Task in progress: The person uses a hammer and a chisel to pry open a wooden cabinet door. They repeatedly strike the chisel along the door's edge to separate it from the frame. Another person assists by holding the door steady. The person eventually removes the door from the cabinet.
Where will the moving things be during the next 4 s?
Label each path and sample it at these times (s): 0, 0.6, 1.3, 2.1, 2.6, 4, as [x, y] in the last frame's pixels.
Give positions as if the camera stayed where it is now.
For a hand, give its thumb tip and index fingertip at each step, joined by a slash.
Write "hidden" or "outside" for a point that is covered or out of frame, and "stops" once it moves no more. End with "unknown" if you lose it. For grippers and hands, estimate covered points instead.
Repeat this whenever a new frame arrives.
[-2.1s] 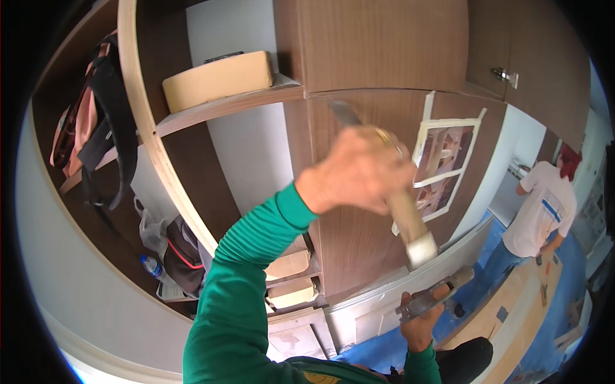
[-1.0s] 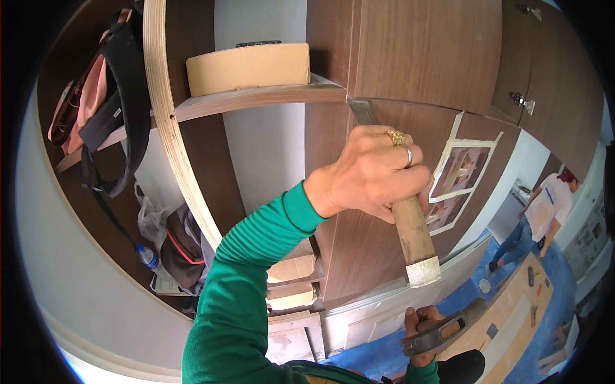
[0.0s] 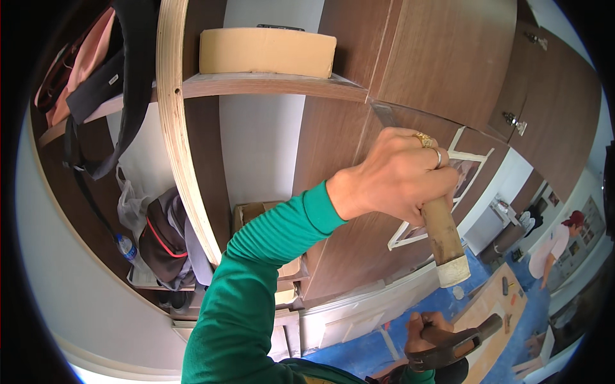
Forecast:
wooden-handled chisel: [430, 200] [453, 190] [441, 193] [381, 213] [449, 275] [442, 294]
claw hammer: [444, 344] [478, 322] [468, 309] [435, 330] [443, 316] [444, 307]
left hand: [442, 199]/[430, 186] [455, 188]/[446, 180] [446, 197]/[437, 185] [407, 199]/[405, 196] [463, 285]/[451, 291] unknown
right hand: [412, 315]/[419, 323] [445, 288]/[446, 299] [439, 286]/[440, 295] [416, 334]/[421, 327] [424, 316]/[428, 308] [428, 311]/[428, 310]

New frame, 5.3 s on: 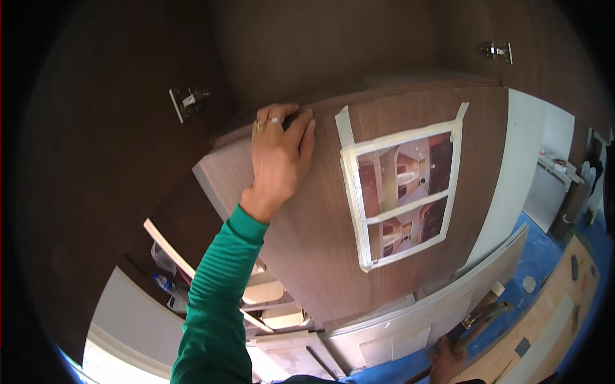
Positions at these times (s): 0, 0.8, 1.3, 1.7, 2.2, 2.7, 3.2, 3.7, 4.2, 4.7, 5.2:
wooden-handled chisel: [474, 317] [463, 318] [458, 316] [458, 304] [448, 303] [505, 274] [503, 281] [456, 309] [440, 319] [420, 331] [508, 343]
claw hammer: [468, 336] [453, 339] [444, 339] [460, 316] [444, 328] [520, 296] [530, 296] [492, 322] [482, 346] [476, 371] [535, 369]
left hand: [306, 123]/[307, 110] [285, 142]/[284, 133] [285, 128]/[280, 125] unknown
right hand: [440, 345]/[453, 334] [438, 348]/[442, 344] [430, 344]/[434, 343] [432, 329]/[439, 332] [434, 337]/[438, 341] [502, 304]/[504, 307] [504, 318]/[506, 321] [465, 349]/[465, 353] [475, 381]/[464, 370] outside [520, 380]/outside

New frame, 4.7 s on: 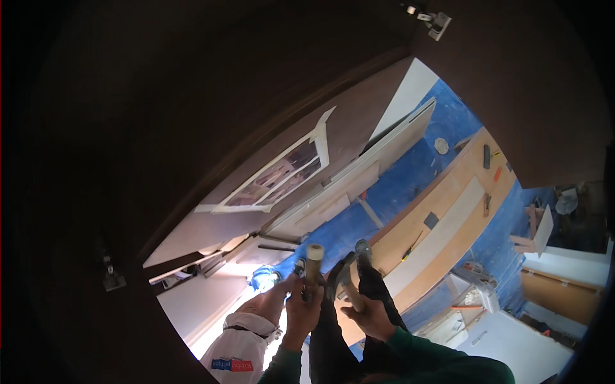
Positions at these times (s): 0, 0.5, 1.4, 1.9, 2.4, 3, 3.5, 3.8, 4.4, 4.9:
wooden-handled chisel: [311, 276] [367, 285] [275, 120] [269, 115] [264, 77] [301, 108] [394, 152] [397, 125] [400, 115] [416, 124]
claw hammer: [353, 293] [408, 286] [380, 305] [391, 284] [423, 243] [431, 230] [427, 202] [426, 196] [413, 210] [412, 209]
left hand: [321, 291]/[312, 283] [367, 291]/[362, 284] [277, 104]/[276, 87] [273, 113]/[272, 89] [285, 86]/[267, 62] [304, 104]/[316, 98] [389, 152]/[395, 152] [386, 124]/[393, 122] [389, 113]/[402, 112] [412, 123]/[424, 122]
right hand: [344, 311]/[349, 304] [395, 292]/[399, 297] [380, 320]/[387, 318] [392, 296]/[396, 299] [426, 256]/[429, 256] [435, 239]/[438, 240] [424, 213]/[430, 213] [422, 206]/[430, 209] [413, 218]/[418, 216] [412, 219]/[417, 216]

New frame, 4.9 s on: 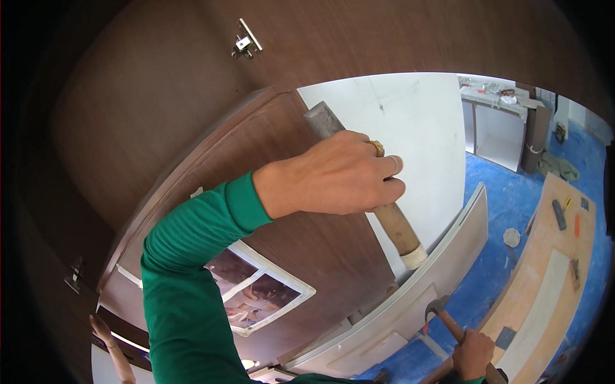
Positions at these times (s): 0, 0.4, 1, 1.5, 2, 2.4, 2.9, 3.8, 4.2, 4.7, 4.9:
wooden-handled chisel: [375, 195] [363, 217] [360, 207] [359, 207] [344, 177] [327, 212] [354, 286] [354, 334] [356, 227] [354, 188] [349, 189]
claw hammer: [458, 335] [451, 333] [458, 323] [459, 320] [461, 319] [474, 337] [448, 356] [440, 355] [445, 345] [448, 339] [445, 334]
left hand: [370, 196]/[382, 184] [368, 218]/[366, 211] [363, 209]/[357, 201] [358, 207]/[354, 198] [333, 186]/[333, 175] [327, 188]/[338, 189] [366, 282]/[365, 278] [359, 335]/[364, 337] [347, 228]/[348, 221] [339, 184]/[345, 181] [339, 184]/[345, 180]
right hand: [458, 349]/[466, 343] [460, 339]/[462, 339] [465, 333]/[467, 334] [467, 332]/[470, 331] [466, 329]/[472, 324] [450, 318]/[450, 319] [420, 344]/[421, 340] [430, 354]/[436, 352] [440, 348]/[445, 346] [439, 346]/[449, 340] [439, 341]/[446, 337]

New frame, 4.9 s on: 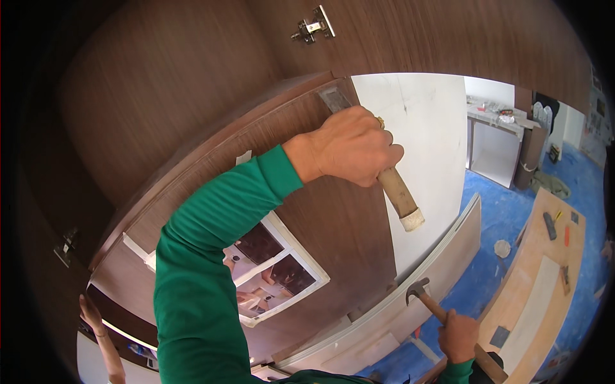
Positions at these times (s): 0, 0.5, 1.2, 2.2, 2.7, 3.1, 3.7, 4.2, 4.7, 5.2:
wooden-handled chisel: [379, 166] [334, 6] [422, 100] [414, 92] [413, 94] [412, 99] [412, 93] [406, 89] stops
claw hammer: [449, 323] [451, 330] [460, 330] [469, 290] [487, 287] [489, 230] [502, 238] [490, 214] [506, 222] [524, 251]
left hand: [368, 162]/[376, 157] [401, 23]/[397, 20] [421, 95]/[423, 92] [410, 88]/[410, 86] [409, 92]/[407, 91] [410, 94]/[406, 92] [411, 90]/[406, 89] [406, 90]/[403, 86] [402, 88]/[401, 84] [402, 88]/[406, 84]
right hand: [443, 330]/[450, 325] [440, 332]/[448, 327] [450, 336]/[461, 329] [458, 313]/[474, 296] [467, 286]/[475, 284] [472, 224]/[475, 234] [478, 219]/[482, 229] [475, 212]/[481, 216] [482, 213]/[489, 214] [501, 233]/[497, 250]

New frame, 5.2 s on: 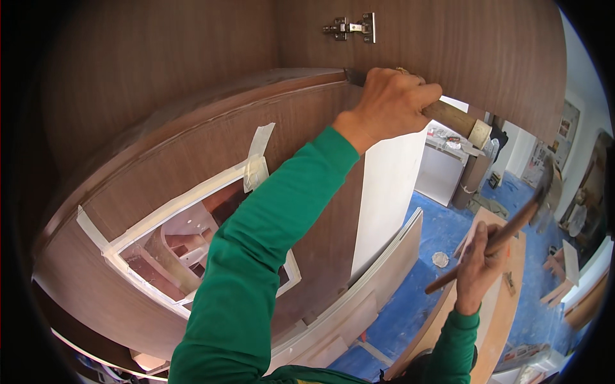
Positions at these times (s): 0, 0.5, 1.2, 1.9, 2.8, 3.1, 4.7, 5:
wooden-handled chisel: [423, 105] [431, 159] [439, 247] [433, 275] [440, 278] [434, 277] hidden hidden
claw hammer: [500, 238] [504, 273] [499, 291] [474, 291] [477, 294] [468, 298] outside [438, 381]
brown wooden cabinet door: [471, 56] [471, 56] [471, 56] [471, 56] [471, 56] [488, 103] hidden [482, 56]
left hand: [418, 103]/[425, 101] [434, 151]/[449, 146] [440, 250]/[450, 235] [339, 80]/[323, 72] [440, 78]/[442, 47] [546, 130]/[550, 110] unknown
right hand: [481, 226]/[478, 240] [490, 257]/[487, 265] [458, 276]/[472, 257] [454, 285]/[462, 279] [459, 287]/[467, 280] [453, 289]/[460, 282] outside outside

